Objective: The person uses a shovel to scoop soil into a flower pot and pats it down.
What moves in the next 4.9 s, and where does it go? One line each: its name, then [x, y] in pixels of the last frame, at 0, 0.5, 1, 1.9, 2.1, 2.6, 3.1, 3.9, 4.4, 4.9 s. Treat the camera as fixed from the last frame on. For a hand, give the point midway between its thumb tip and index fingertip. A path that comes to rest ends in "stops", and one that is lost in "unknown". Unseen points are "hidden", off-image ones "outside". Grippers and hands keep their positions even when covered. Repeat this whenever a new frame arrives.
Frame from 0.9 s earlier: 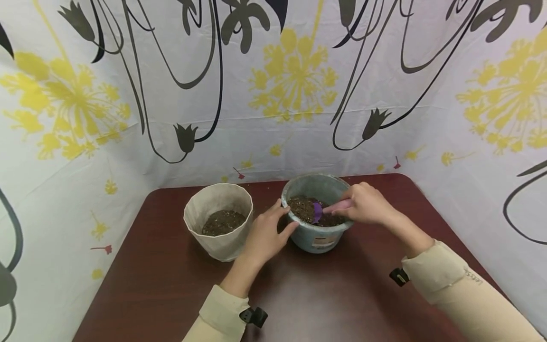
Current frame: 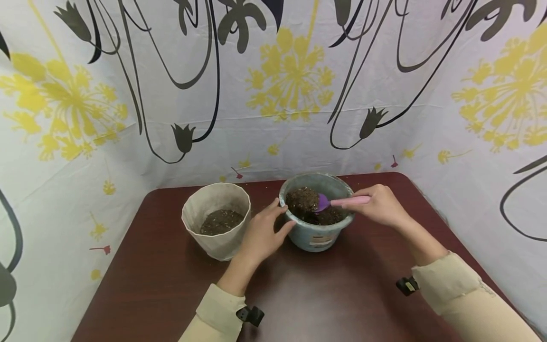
purple shovel with pink handle: [329, 202] [336, 202] [336, 202] [333, 196] [333, 194] [326, 190] [315, 188] [287, 188] [269, 189] [248, 198]
left hand: [296, 215] [297, 213] [296, 213] [292, 211] [288, 208] [268, 204] [252, 207] [227, 212] [212, 217] [206, 223]
right hand: [348, 203] [357, 205] [357, 205] [354, 199] [353, 196] [346, 192] [334, 188] [304, 187] [285, 188] [266, 198]

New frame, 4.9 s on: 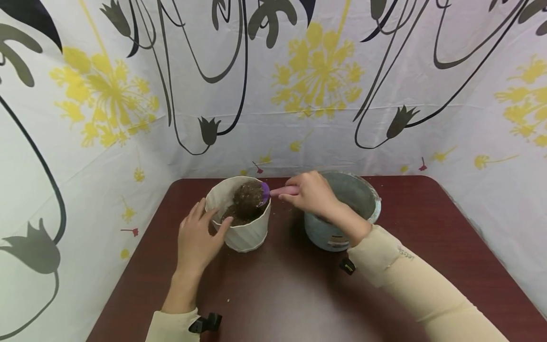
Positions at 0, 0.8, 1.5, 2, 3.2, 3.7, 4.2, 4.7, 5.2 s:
purple shovel with pink handle: [270, 193] [278, 184] [329, 179] [352, 189] [341, 199] [361, 200] [361, 199] [357, 210] [348, 211]
left hand: [229, 215] [228, 214] [264, 204] [301, 206] [317, 215] stops
right hand: [288, 194] [300, 188] [351, 179] [370, 189] [356, 203] [377, 201] [378, 201] [370, 210] [365, 211]

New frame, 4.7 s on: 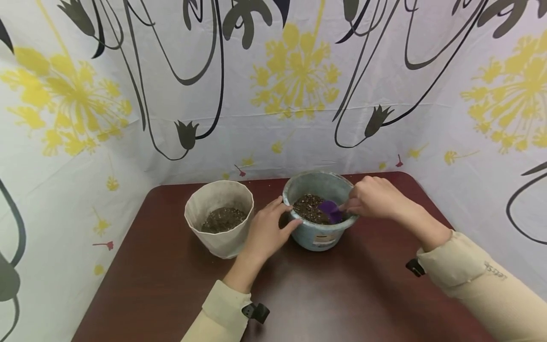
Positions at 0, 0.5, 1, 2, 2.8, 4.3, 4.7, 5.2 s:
purple shovel with pink handle: [338, 209] [330, 210] [327, 209] [340, 198] [344, 195] [310, 186] [293, 186] [271, 190]
left hand: [302, 215] [303, 216] [302, 216] [302, 214] [298, 211] [242, 208] [225, 215] [209, 222]
right hand: [351, 208] [347, 209] [340, 206] [358, 196] [362, 193] [328, 183] [312, 186] [288, 186]

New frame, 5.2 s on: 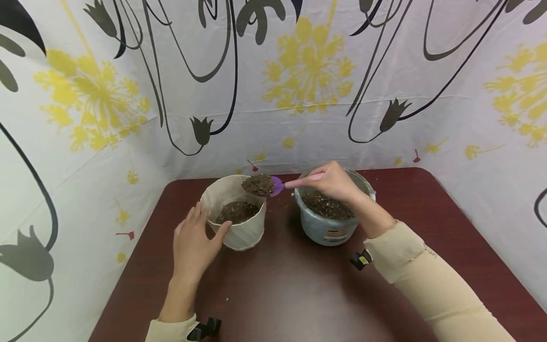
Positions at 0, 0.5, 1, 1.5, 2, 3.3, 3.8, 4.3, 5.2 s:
purple shovel with pink handle: [283, 185] [266, 187] [257, 188] [269, 183] [295, 178] [344, 195] [348, 200] [357, 186] [358, 195]
left hand: [223, 215] [221, 216] [221, 215] [223, 214] [242, 207] [312, 202] stops
right hand: [300, 181] [285, 192] [275, 192] [289, 188] [313, 181] [361, 200] [364, 200] [377, 184] [370, 192]

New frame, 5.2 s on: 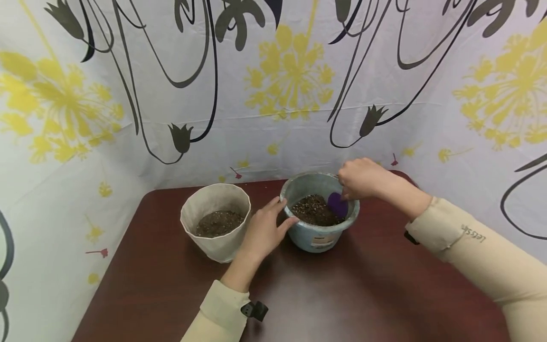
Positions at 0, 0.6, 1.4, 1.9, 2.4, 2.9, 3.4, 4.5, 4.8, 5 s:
purple shovel with pink handle: [341, 199] [339, 208] [326, 211] [326, 210] [329, 208] [334, 202] [340, 197] [330, 186] [313, 184] [301, 185]
left hand: [297, 209] [297, 208] [297, 208] [297, 209] [297, 208] [292, 206] [280, 201] [233, 212] [218, 217] [209, 221]
right hand: [353, 196] [356, 203] [347, 209] [343, 206] [343, 204] [350, 199] [358, 193] [346, 183] [331, 181] [320, 182]

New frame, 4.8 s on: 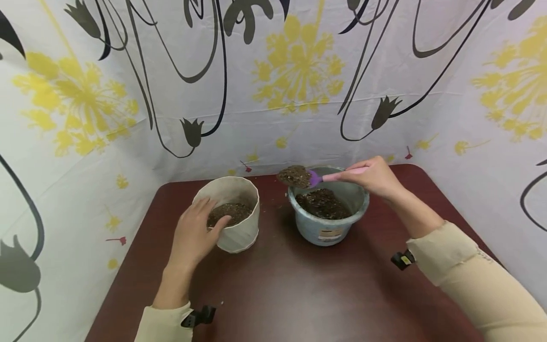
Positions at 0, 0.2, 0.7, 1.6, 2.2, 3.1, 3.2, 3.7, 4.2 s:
purple shovel with pink handle: [320, 178] [309, 179] [276, 181] [253, 183] [282, 173] [337, 180] [342, 180] [345, 182] [340, 197]
left hand: [227, 209] [219, 213] [213, 218] [212, 217] [229, 208] [297, 204] [302, 204] [304, 198] [305, 198]
right hand: [339, 175] [328, 176] [292, 177] [275, 187] [302, 174] [358, 182] [364, 184] [355, 184] [354, 194]

